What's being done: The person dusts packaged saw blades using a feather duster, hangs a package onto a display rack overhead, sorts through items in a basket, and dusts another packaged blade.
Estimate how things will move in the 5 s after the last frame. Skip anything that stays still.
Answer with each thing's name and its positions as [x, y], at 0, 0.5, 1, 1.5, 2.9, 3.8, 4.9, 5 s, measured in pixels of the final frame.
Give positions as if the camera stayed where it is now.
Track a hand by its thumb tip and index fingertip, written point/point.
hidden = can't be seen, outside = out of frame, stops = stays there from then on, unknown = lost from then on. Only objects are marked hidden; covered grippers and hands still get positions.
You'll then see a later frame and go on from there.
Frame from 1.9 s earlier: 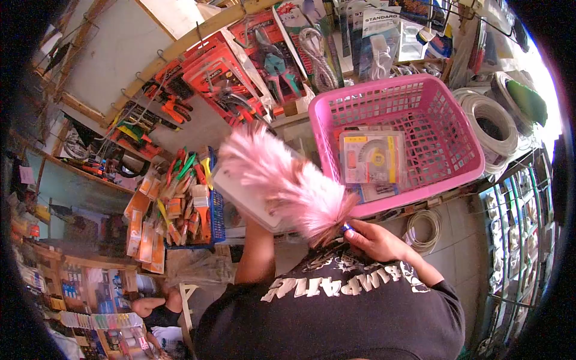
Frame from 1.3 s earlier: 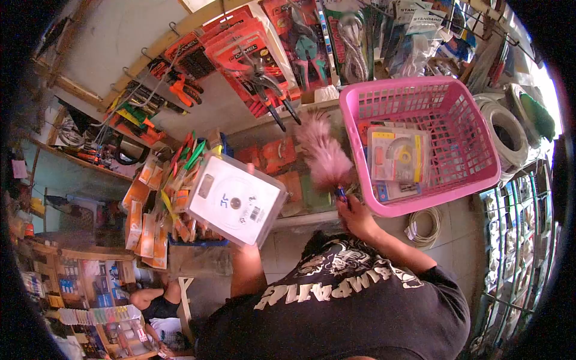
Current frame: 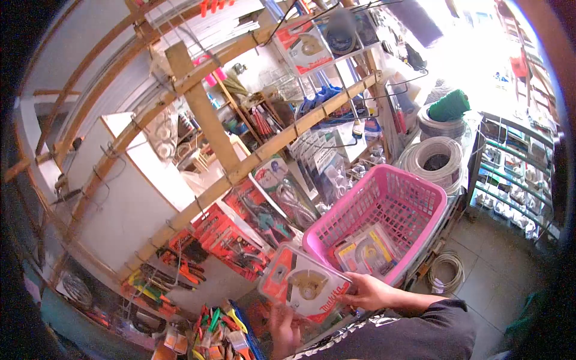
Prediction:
red and white Makita saw blade package: [304, 283] [326, 192] [359, 30] [352, 22] [300, 43] [322, 52] hidden hidden
left hand: [290, 312]/[285, 307] [320, 238]/[304, 231] [349, 30]/[340, 27] [339, 17]/[333, 17] [316, 129]/[314, 122] [297, 290]/[289, 258] [351, 255]/[341, 241] [351, 257]/[343, 244]
right hand: [340, 300]/[336, 284] [375, 213]/[367, 174] [366, 59]/[377, 20] [376, 39]/[377, 8] [295, 64]/[295, 29] [392, 78]/[387, 66] [395, 240]/[392, 232] [382, 232]/[378, 221]

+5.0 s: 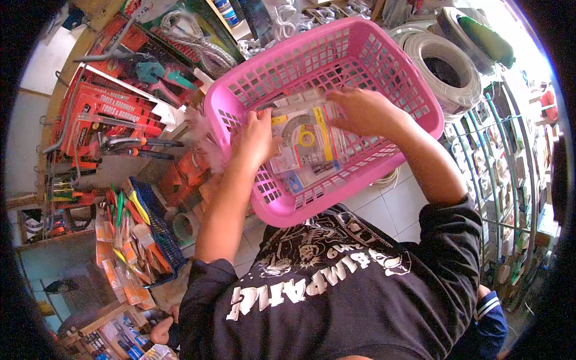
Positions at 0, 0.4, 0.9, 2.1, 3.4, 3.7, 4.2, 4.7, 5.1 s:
clear and yellow saw blade package: [304, 137] [305, 146] [346, 90] [354, 83] [338, 110] stops
stack of small red and white packages: hidden hidden [300, 128] [313, 120] [295, 123] [291, 118] [304, 107] [294, 107] [295, 95]
left hand: [275, 138]/[268, 113] [268, 123]/[269, 118] [276, 123]/[268, 104] [293, 151]/[297, 97] [268, 102]/[267, 107] [263, 104]/[266, 104] [267, 113]/[261, 106] [271, 100]/[275, 99] [271, 82]/[277, 84]
right hand: [334, 123]/[334, 100] [328, 121]/[330, 107] [371, 68]/[370, 65] [379, 86]/[379, 80] [325, 147]/[304, 94] [322, 144]/[299, 90] [325, 113]/[317, 78] [321, 129]/[305, 75] [320, 124]/[305, 69]

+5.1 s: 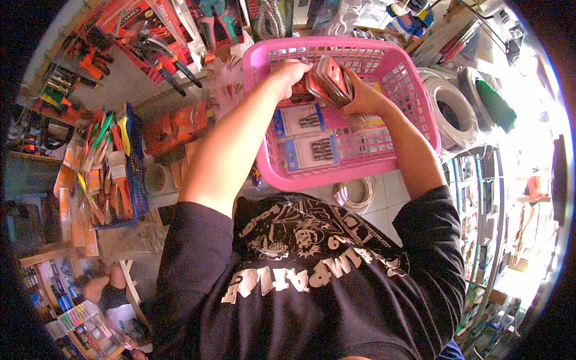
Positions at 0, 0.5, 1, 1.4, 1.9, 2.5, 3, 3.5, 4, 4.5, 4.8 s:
clear and yellow saw blade package: [369, 99] [369, 99] [369, 99] [369, 99] [374, 108] [371, 108] [363, 107] [362, 104] [361, 105] [376, 112] [412, 97]
stack of small red and white packages: [326, 84] [322, 87] [322, 89] [335, 95] [341, 96] [338, 99] [329, 93] [321, 89] [319, 86] [320, 85] [329, 82]
left hand: [310, 64]/[313, 68] [329, 74]/[323, 79] [329, 90]/[325, 83] [327, 86]/[323, 79] [326, 91]/[323, 85] [325, 91]/[322, 88] [314, 84]/[311, 79] [308, 81]/[304, 75] [307, 80]/[303, 73] [309, 78]/[304, 71] [320, 75]/[315, 62]
right hand: [339, 115]/[342, 66] [331, 117]/[335, 63] [329, 120]/[332, 66] [347, 102]/[348, 70] [356, 104]/[378, 97] [365, 95]/[379, 101] [373, 99]/[383, 96] [355, 108]/[357, 79] [357, 107]/[364, 74] [378, 97]/[382, 92] [415, 91]/[421, 82]

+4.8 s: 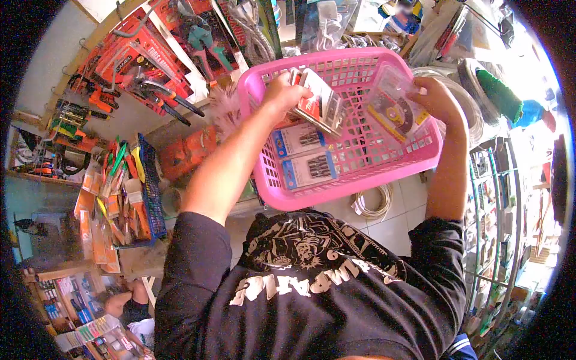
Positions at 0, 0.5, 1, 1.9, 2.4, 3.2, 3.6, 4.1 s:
pink feather duster: [225, 110] [225, 110] [225, 110] [225, 110] [234, 133] [225, 190] [237, 159] [231, 160]
clear and yellow saw blade package: [398, 106] [422, 103] [416, 126] [136, 230] [158, 203] [132, 202] [135, 200] [137, 197]
stack of small red and white packages: [317, 102] [362, 130] [351, 132] [356, 129] stops
left hand: [311, 93]/[305, 81] [361, 106]/[365, 100] [345, 110]/[347, 99] [166, 219]/[175, 202] [183, 196]/[188, 181] [169, 179]/[185, 170] stops
right hand: [408, 96]/[414, 85] [449, 102]/[449, 98] [446, 130]/[446, 126] [180, 187]/[192, 183] [249, 191]/[258, 170] [246, 240]/[259, 237] [246, 216]/[258, 219] [246, 214]/[256, 215]

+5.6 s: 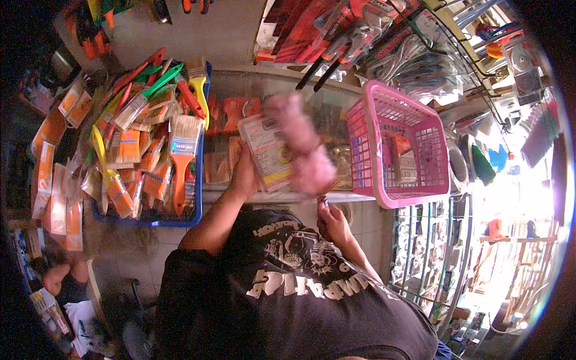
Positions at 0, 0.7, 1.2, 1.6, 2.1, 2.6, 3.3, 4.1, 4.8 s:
pink feather duster: [304, 148] [275, 176] [272, 173] [314, 151] [299, 154] [289, 159] [282, 161] [281, 169] [308, 147]
clear and yellow saw blade package: [273, 151] [285, 147] [284, 146] [276, 150] [271, 147] [280, 144] [282, 145] [278, 142] [275, 148]

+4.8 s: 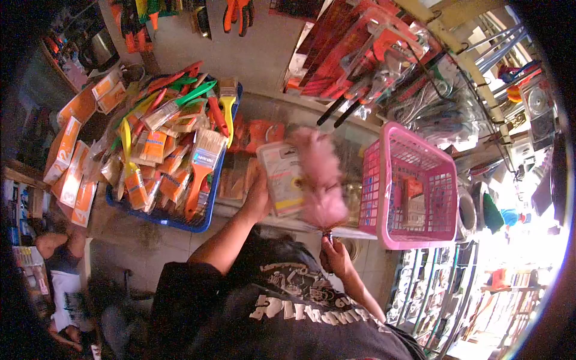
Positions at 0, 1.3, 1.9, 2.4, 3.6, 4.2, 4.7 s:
pink feather duster: [321, 180] [323, 184] [293, 203] [293, 199] [324, 190] [312, 190] [325, 187]
right hand: [324, 239]/[326, 249] [325, 242]/[326, 250] [317, 255]/[319, 256] [316, 252]/[318, 258] [327, 243]/[325, 255] [321, 246]/[323, 252] [322, 244]/[322, 253]

